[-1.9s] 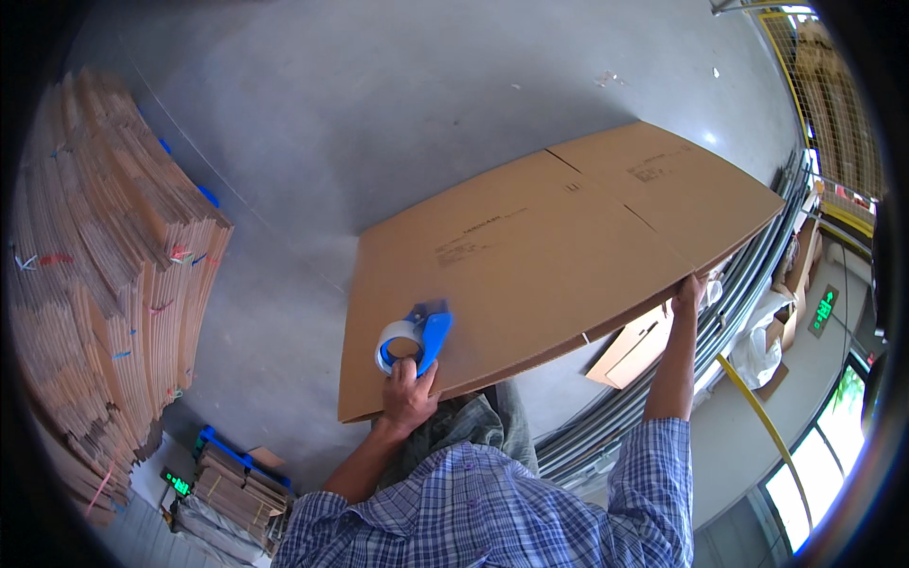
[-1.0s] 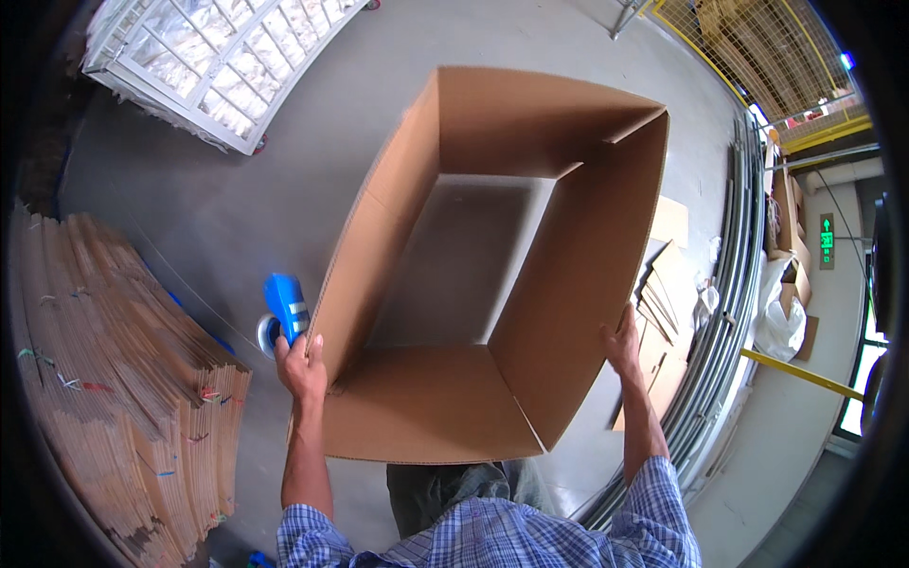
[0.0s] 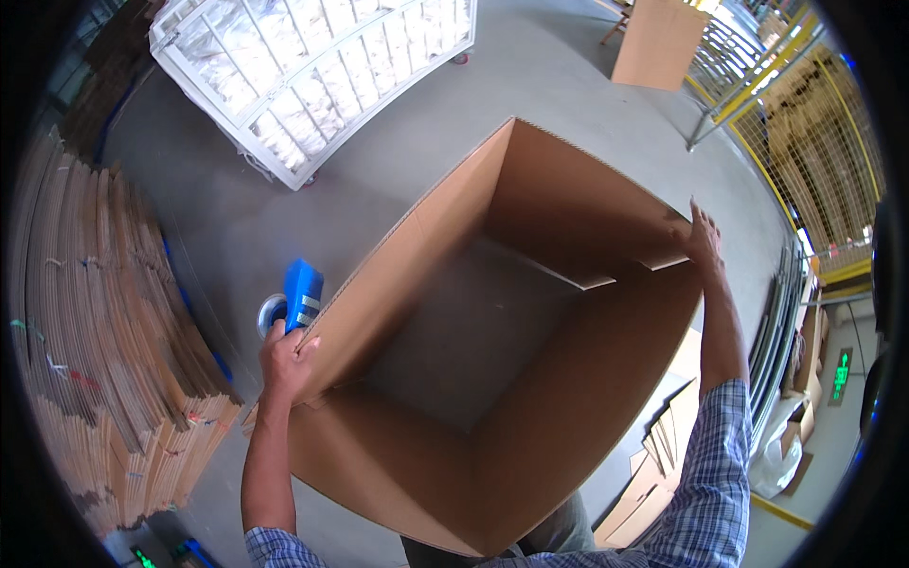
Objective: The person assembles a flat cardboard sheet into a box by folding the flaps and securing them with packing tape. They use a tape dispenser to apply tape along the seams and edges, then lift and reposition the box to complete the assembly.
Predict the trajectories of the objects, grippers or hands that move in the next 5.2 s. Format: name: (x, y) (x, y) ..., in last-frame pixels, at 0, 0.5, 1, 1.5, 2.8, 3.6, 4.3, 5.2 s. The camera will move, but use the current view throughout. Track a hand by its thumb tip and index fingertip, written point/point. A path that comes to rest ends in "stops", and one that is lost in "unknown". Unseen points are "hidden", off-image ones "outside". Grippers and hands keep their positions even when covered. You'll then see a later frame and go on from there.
large brown cardboard box: (469, 334) (469, 358) (475, 396) (478, 376) (475, 354) (462, 320) (506, 361) (474, 327)
blue tape dispenser with tape roll: (293, 300) (295, 307) (214, 365) (345, 482) (383, 384) (261, 248) (400, 342) (396, 345)
left hand: (316, 343)/(300, 344) (321, 347)/(308, 347) (244, 402)/(240, 393) (376, 488)/(371, 480) (412, 414)/(409, 386) (262, 276)/(252, 265) (415, 373)/(425, 360) (402, 383)/(418, 370)
right hand: (677, 228)/(692, 203) (637, 296)/(637, 274) (585, 356)/(569, 329) (584, 353)/(574, 317) (478, 314)/(503, 270) (454, 269)/(479, 255) (605, 378)/(626, 349) (504, 265)/(532, 251)

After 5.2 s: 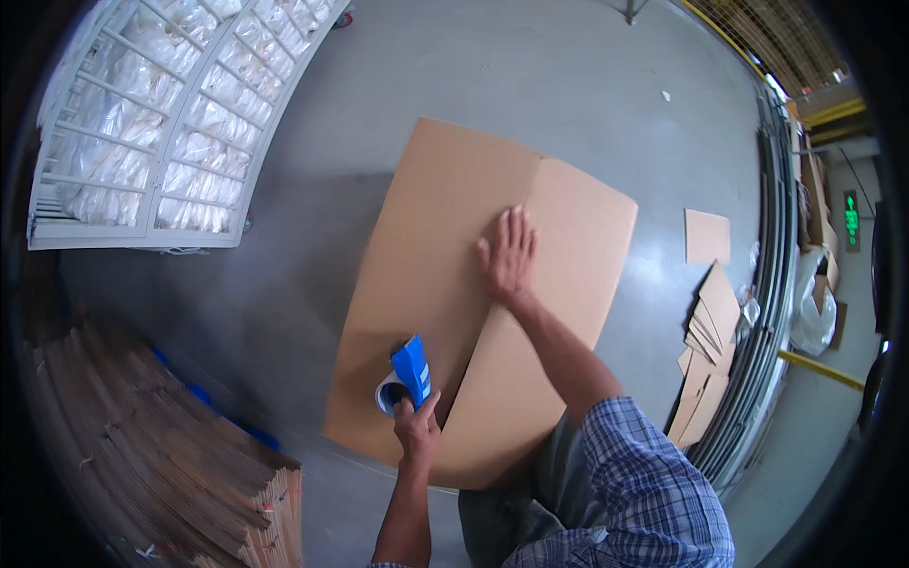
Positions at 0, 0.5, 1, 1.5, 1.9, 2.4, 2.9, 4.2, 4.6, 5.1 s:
blue tape dispenser with tape roll: (405, 376) (485, 321) (488, 250) (515, 238) (516, 245) (519, 225) (524, 222) (461, 397) (466, 414) (422, 503)
left hand: (428, 411)/(437, 393) (507, 351)/(472, 333) (488, 271)/(481, 259) (510, 252)/(506, 249) (515, 252)/(505, 265) (517, 212)/(497, 244) (523, 213)/(503, 244) (459, 393)/(445, 409) (465, 420)/(454, 422) (424, 513)/(412, 515)
right hand: (482, 242)/(507, 212) (513, 174)/(521, 170) (503, 143)/(508, 161) (536, 181)/(512, 214) (536, 159)/(536, 176) (538, 126)/(540, 139) (517, 160)/(525, 127) (436, 323)/(433, 282) (454, 293)/(447, 263) (466, 273)/(455, 240)

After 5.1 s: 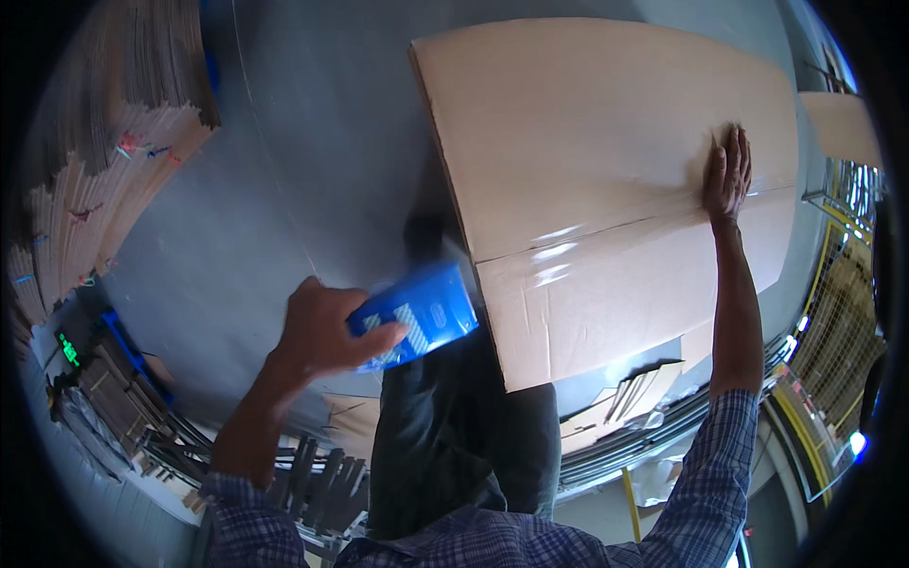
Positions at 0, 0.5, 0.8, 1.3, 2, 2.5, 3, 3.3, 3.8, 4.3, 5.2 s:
blue tape dispenser with tape roll: (412, 317) (392, 287) (372, 330) (427, 262) (433, 249) (427, 247) (443, 221) (354, 248) (445, 247) (424, 216) (619, 414)
left hand: (407, 339)/(363, 323) (379, 314)/(341, 298) (358, 359)/(327, 322) (408, 282)/(401, 258) (420, 264)/(421, 245) (428, 262)/(403, 253) (434, 221)/(437, 235) (345, 249)/(362, 266) (434, 282)/(434, 271) (433, 233)/(423, 226) (590, 435)/(615, 426)
right hand: (720, 150)/(735, 127) (728, 156)/(738, 132) (731, 156)/(740, 133) (724, 156)/(742, 136) (457, 261)/(496, 163) (464, 236)/(486, 166) (460, 231)/(487, 168) (493, 242)/(542, 176) (481, 282)/(520, 227) (472, 294)/(494, 237) (592, 470)/(632, 430)

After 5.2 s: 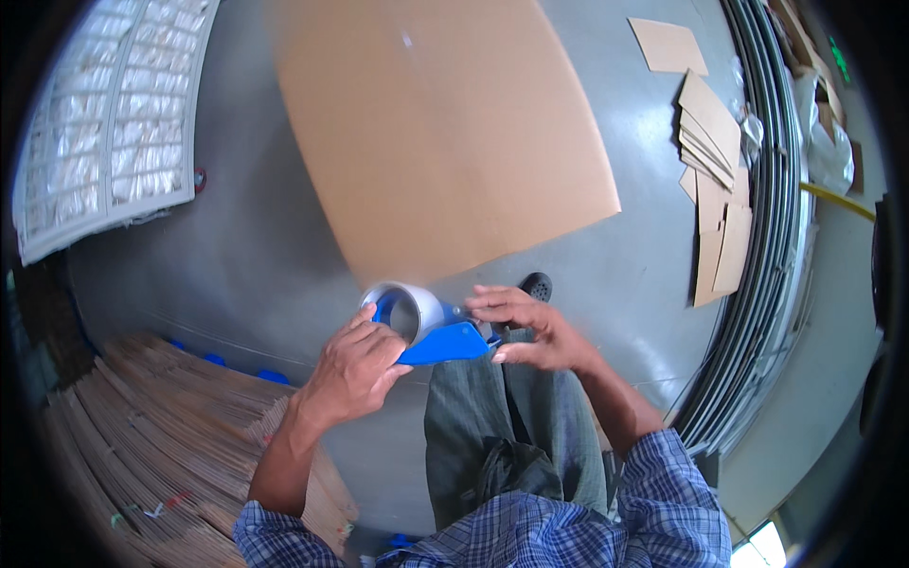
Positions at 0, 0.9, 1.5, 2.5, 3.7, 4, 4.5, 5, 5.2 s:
blue tape dispenser with tape roll: (429, 327) (492, 278) (493, 279) (314, 346) (291, 284) (412, 150) (406, 141) stops
left hand: (404, 367)/(402, 350) (476, 291)/(449, 289) (481, 291)/(450, 291) (314, 360)/(294, 353) (291, 295)/(285, 305) (425, 183)/(409, 160) (471, 280)/(471, 271) (381, 310)/(362, 297) (397, 303)/(380, 297)
right hand: (493, 368)/(472, 313) (627, 200)/(632, 215) (574, 248)/(583, 240) (577, 228)/(584, 236) (568, 243)/(568, 245) (545, 262)/(553, 251) (516, 281)/(523, 271) (623, 226)/(629, 213) (608, 228)/(609, 222)

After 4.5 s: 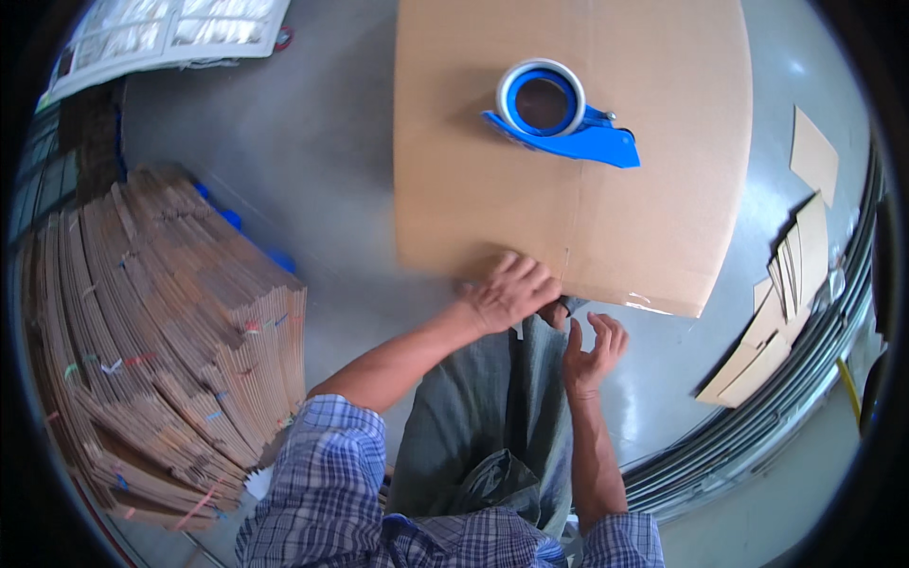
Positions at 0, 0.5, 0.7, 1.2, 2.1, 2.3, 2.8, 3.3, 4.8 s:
blue tape dispenser with tape roll: (560, 119) (560, 119) (560, 119) (560, 119) (496, 158) (474, 166) (537, 123) (538, 113) (346, 129)
left hand: (537, 292)/(543, 284) (424, 265)/(410, 242) (445, 268)/(430, 250) (448, 252)/(433, 223) (460, 191)/(451, 159) (428, 178)/(421, 156) (503, 131)/(475, 121) (510, 139)/(473, 122) (344, 150)/(336, 148)
right hand: (579, 315)/(593, 312) (698, 313)/(710, 304) (685, 306)/(689, 300) (703, 276)/(695, 270) (722, 218)/(718, 215) (750, 236)/(746, 237) (742, 193)/(740, 193) (728, 147)/(709, 174) (613, 94)/(665, 88)

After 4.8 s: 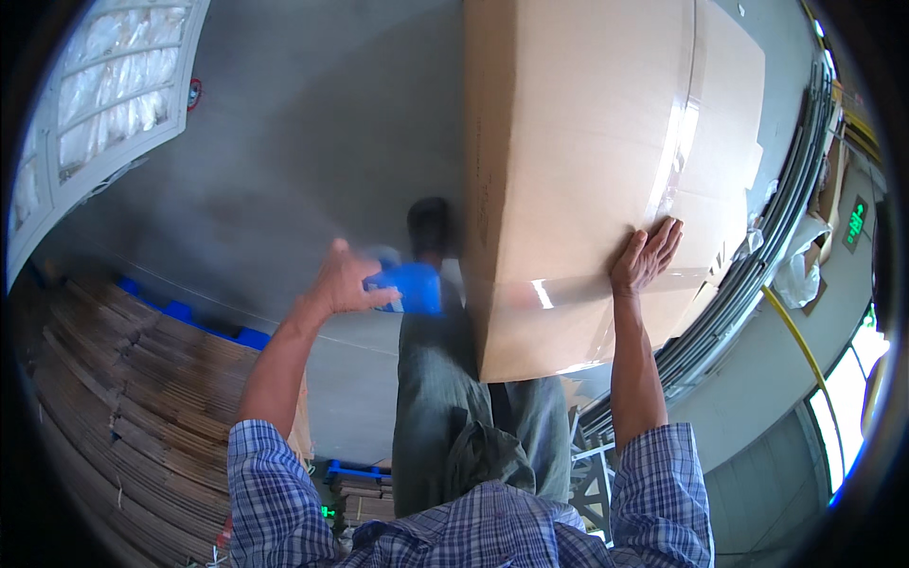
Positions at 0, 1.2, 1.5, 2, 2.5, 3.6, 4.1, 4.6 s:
blue tape dispenser with tape roll: (402, 287) (418, 215) (470, 249) (622, 267) (577, 194) (675, 140) (337, 125) (370, 110)
left hand: (393, 299)/(368, 285) (435, 230)/(419, 231) (461, 283)/(434, 271) (602, 294)/(578, 265) (557, 206)/(523, 184) (675, 147)/(635, 129) (314, 144)/(292, 117) (358, 134)/(319, 133)
right hand: (638, 233)/(671, 220) (605, 219)/(645, 208) (626, 245)/(636, 215) (664, 251)/(628, 237) (734, 188)/(721, 192) (734, 133)/(711, 145) (751, 142)/(739, 151) (688, 94)/(715, 99)

